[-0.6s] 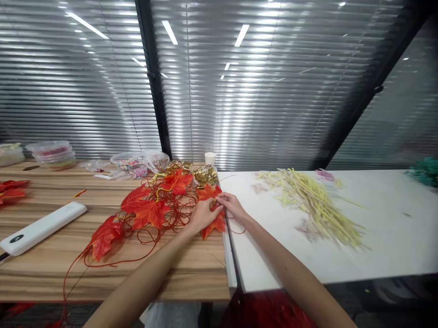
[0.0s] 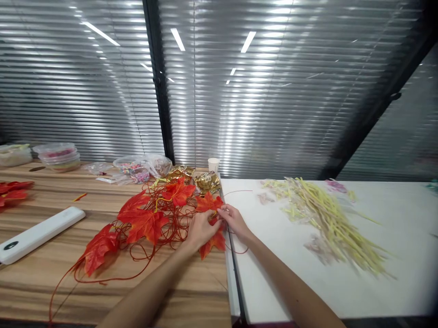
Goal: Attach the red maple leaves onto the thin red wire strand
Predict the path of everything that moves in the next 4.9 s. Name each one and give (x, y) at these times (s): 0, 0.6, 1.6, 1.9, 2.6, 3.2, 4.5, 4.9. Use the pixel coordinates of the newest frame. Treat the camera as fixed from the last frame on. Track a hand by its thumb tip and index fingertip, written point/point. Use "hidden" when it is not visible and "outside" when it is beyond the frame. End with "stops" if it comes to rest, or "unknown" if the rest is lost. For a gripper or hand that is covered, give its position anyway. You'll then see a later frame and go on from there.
orange-red maple leaf pair: (211, 221) (213, 215) (209, 211) (207, 209) (207, 209) (210, 210) (216, 210) (217, 208)
thin red wire strand: (170, 225) (173, 224) (173, 211) (172, 212) (170, 212) (173, 210) stops
left hand: (219, 221)/(218, 219) (220, 217)/(222, 213) (214, 210)/(218, 210) (210, 205)/(215, 208) (213, 209)/(216, 211) (217, 209)/(220, 212) (220, 213)/(224, 216) (220, 214)/(225, 217)
right hand: (219, 210)/(220, 213) (219, 212)/(220, 212) (223, 206)/(221, 199) (227, 202)/(223, 199) (218, 207)/(216, 209) (220, 205)/(219, 208) (226, 212)/(221, 212) (227, 212)/(222, 213)

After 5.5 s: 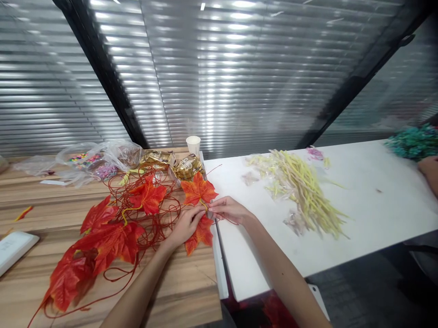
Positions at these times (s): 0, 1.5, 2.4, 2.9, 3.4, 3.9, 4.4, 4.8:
left hand: (205, 213)/(209, 214) (202, 212)/(205, 217) (202, 212)/(202, 206) (202, 213)/(203, 208) (204, 214)/(204, 211) stops
right hand: (212, 211)/(207, 211) (204, 212)/(200, 204) (206, 209)/(200, 200) (207, 210)/(200, 199) (206, 211)/(200, 200) (206, 212)/(202, 203) stops

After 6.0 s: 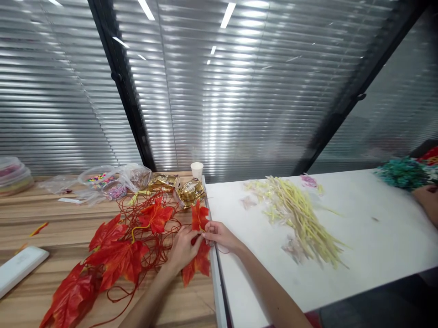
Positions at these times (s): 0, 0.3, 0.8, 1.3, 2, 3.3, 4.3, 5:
orange-red maple leaf pair: (199, 239) (202, 238) (202, 241) (215, 209) (239, 197) (234, 221) (240, 229) (240, 229)
thin red wire strand: (155, 242) (155, 241) (156, 243) (163, 242) (162, 239) (134, 238) (137, 239) (138, 244)
left hand: (203, 235)/(204, 238) (203, 236)/(203, 242) (200, 227)/(203, 232) (221, 251)/(220, 226) (214, 247)/(218, 234) (183, 221)/(181, 221) (184, 226)/(190, 212) (192, 225)/(193, 217)
right hand: (204, 235)/(207, 233) (205, 238)/(208, 236) (208, 234)/(208, 233) (219, 215)/(222, 216) (238, 202)/(241, 206) (228, 209)/(228, 214) (221, 214)/(219, 208) (220, 216)/(217, 210)

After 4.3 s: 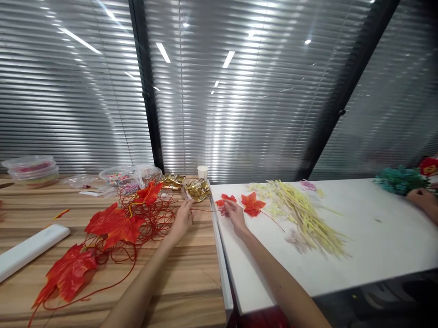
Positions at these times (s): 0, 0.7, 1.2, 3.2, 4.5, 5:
red maple leaf pair with yellow stem: (133, 212) (133, 212) (138, 207) (202, 220) stops
left hand: (192, 213)/(197, 201) (200, 210)/(201, 205) (140, 205)/(139, 195) (205, 213)/(206, 213) (209, 215)/(211, 214) unknown
right hand: (225, 202)/(224, 200) (224, 205)/(222, 201) (222, 207)/(219, 203) (214, 211)/(212, 213) (212, 214)/(211, 215) (212, 215)/(210, 216)

